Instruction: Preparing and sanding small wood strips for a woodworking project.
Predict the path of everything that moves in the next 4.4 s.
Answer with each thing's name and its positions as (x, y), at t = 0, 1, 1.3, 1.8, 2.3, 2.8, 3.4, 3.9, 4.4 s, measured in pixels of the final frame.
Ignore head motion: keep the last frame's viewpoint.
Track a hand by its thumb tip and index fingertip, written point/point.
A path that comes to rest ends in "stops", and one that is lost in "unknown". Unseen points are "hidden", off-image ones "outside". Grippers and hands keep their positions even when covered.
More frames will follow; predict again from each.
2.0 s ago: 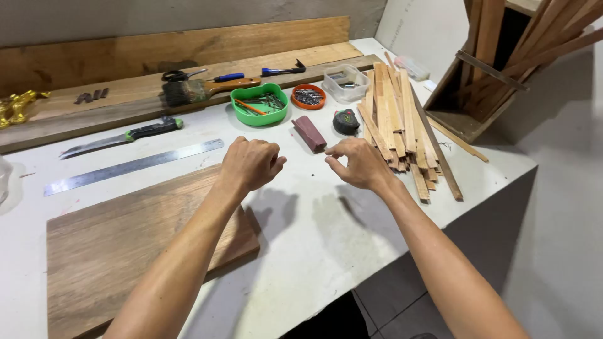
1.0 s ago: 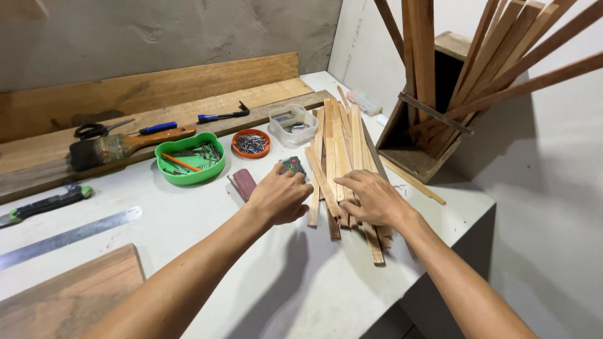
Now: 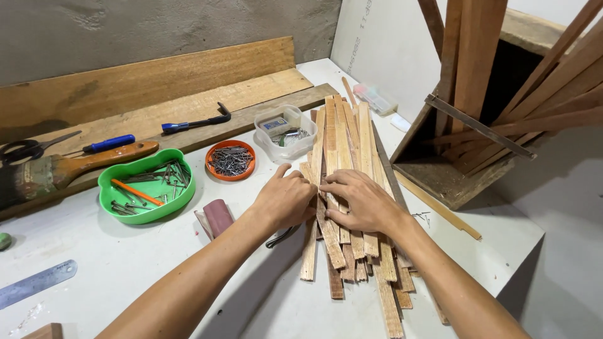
short flat wood strip: (322, 217) (316, 201) (310, 207) (238, 246) (108, 298) outside outside outside outside
left hand: (311, 211)/(304, 199) (318, 189)/(312, 163) (314, 198)/(319, 182) (238, 260)/(238, 232) outside/(75, 308) outside outside outside outside
right hand: (332, 212)/(324, 186) (336, 210)/(330, 186) (334, 200)/(328, 186) (256, 244)/(255, 221) (141, 290)/(150, 272) outside/(5, 310) outside outside outside

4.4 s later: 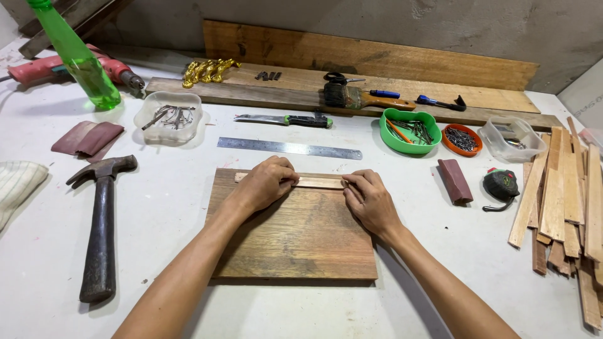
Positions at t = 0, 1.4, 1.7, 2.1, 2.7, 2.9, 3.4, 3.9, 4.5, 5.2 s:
knife with black and green handle: (285, 120) (285, 120) (285, 120) (285, 120) (285, 120) (281, 124) (284, 121) (291, 123) (278, 170) (237, 172)
left hand: (295, 184)/(297, 181) (296, 200)/(292, 181) (296, 184)/(292, 172) (287, 158)/(282, 143) (282, 119)/(271, 111) (284, 121)/(275, 113) (283, 113)/(278, 108) (294, 122)/(290, 125) (279, 166)/(282, 167) (239, 178)/(236, 168)
right hand: (347, 190)/(346, 180) (340, 191)/(346, 182) (333, 183)/(330, 164) (323, 155)/(319, 136) (295, 123)/(290, 107) (291, 120)/(289, 109) (293, 115)/(291, 107) (306, 123)/(306, 116) (288, 181)/(286, 168) (262, 183)/(258, 169)

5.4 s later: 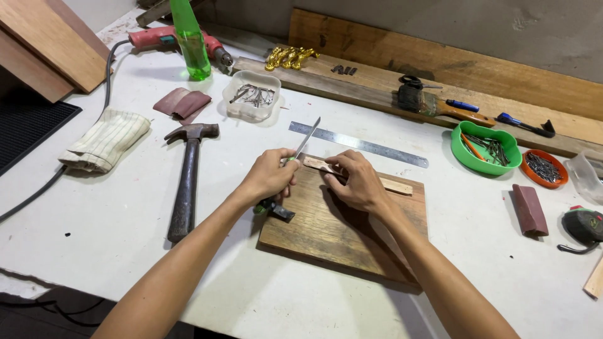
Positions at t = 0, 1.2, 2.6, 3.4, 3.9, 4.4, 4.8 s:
short flat wood strip: (358, 175) (347, 176) (342, 179) (350, 173) stops
knife with black and green handle: (291, 164) (280, 174) (282, 176) (281, 171) (285, 177) (289, 172) (287, 170)
left hand: (298, 165)/(298, 157) (274, 174)/(273, 154) (275, 173)/(274, 157) (279, 169)/(274, 169) (288, 173)/(286, 149) (291, 168)/(287, 145) (294, 165)/(290, 148)
right hand: (327, 177)/(328, 164) (304, 165)/(309, 159) (295, 164)/(301, 162) (301, 159)/(306, 156) (306, 163)/(309, 159) stops

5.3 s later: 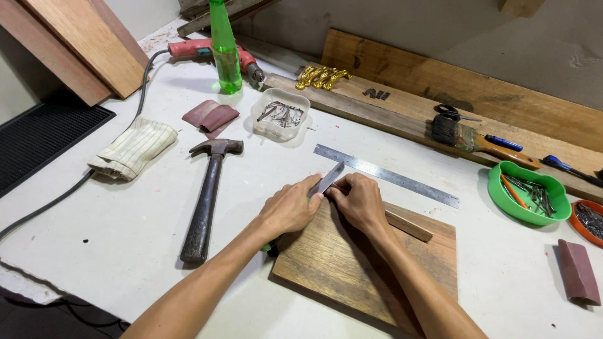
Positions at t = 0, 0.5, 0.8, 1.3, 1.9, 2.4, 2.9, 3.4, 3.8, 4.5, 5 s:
short flat wood strip: (379, 213) (379, 213) (376, 214) (376, 215) (377, 214) (378, 215) (379, 217) (380, 219) (382, 219) (372, 212) (389, 224)
knife with black and green handle: (310, 196) (311, 200) (320, 216) (319, 198) (320, 210) (321, 207) (326, 197) (323, 210) (317, 201) (327, 204) (405, 238)
left hand: (319, 196)/(316, 175) (315, 201)/(311, 181) (324, 217)/(321, 210) (322, 196)/(318, 190) (321, 212)/(319, 206) (323, 208)/(321, 206) (328, 198)/(325, 192) (328, 213)/(319, 179) (323, 205)/(320, 183) (331, 207)/(329, 213) (412, 241)/(411, 239)
right hand: (330, 191)/(334, 187) (336, 198)/(339, 187) (346, 195)/(345, 193) (343, 196)/(345, 195) (344, 195)/(347, 193) (344, 196)/(347, 195) (343, 196)/(349, 196) (347, 201)/(348, 198) (344, 201)/(350, 200) (402, 209)/(395, 203) (440, 245)/(440, 239)

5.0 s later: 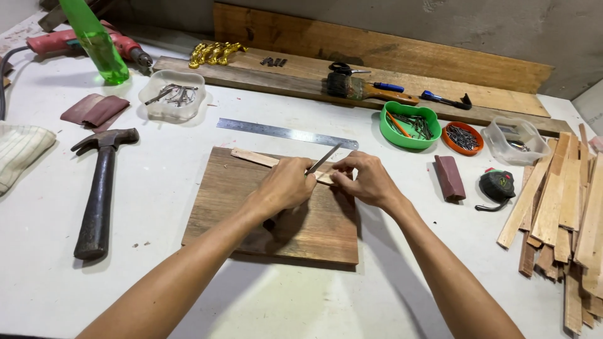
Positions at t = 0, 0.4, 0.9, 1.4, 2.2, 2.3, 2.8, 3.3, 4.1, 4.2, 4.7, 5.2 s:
short flat wood strip: (285, 166) (293, 170) (299, 168) (301, 166) (295, 169) (295, 169) (295, 168) stops
knife with black and green handle: (304, 176) (314, 175) (334, 178) (378, 194) (361, 203) (360, 203) (359, 201) (358, 200) (362, 197) stops
left hand: (309, 176)/(311, 176) (318, 179)/(317, 180) (345, 177)/(347, 184) (356, 173)/(352, 164) (347, 179)/(343, 171) (347, 178)/(342, 173) (347, 176)/(343, 169) (346, 176)/(345, 168) (350, 179)/(346, 173) stops
right hand: (335, 175)/(336, 170) (346, 179)/(344, 171) (366, 165)/(362, 168) (381, 168)/(369, 171) (363, 177)/(359, 166) (363, 176)/(358, 166) (364, 176)/(358, 168) (360, 173)/(354, 168) (364, 170)/(350, 172) (365, 170)/(351, 174) (364, 171)/(351, 171) (363, 172)/(354, 167)

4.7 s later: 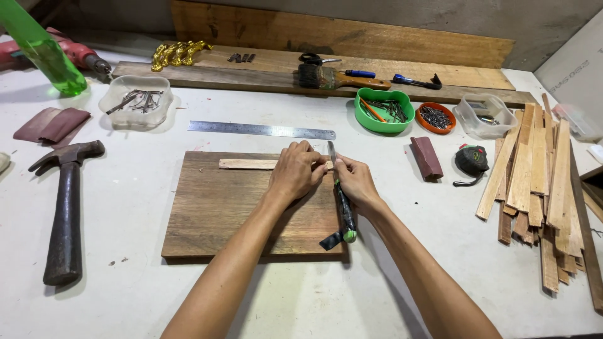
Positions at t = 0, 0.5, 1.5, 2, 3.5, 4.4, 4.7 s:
knife with black and green handle: (338, 186) (340, 185) (315, 136) (292, 104) (293, 97) stops
left hand: (324, 168)/(322, 163) (325, 168)/(318, 165) (304, 152)/(301, 154) (281, 111)/(273, 102) (281, 128)/(270, 128) (396, 152)/(404, 134) (419, 134)/(423, 131)
right hand: (337, 159)/(326, 161) (337, 161)/(329, 157) (350, 137)/(356, 127) (325, 113)/(323, 99) (346, 144)/(347, 138) (444, 160)/(447, 129) (437, 145)/(437, 119)

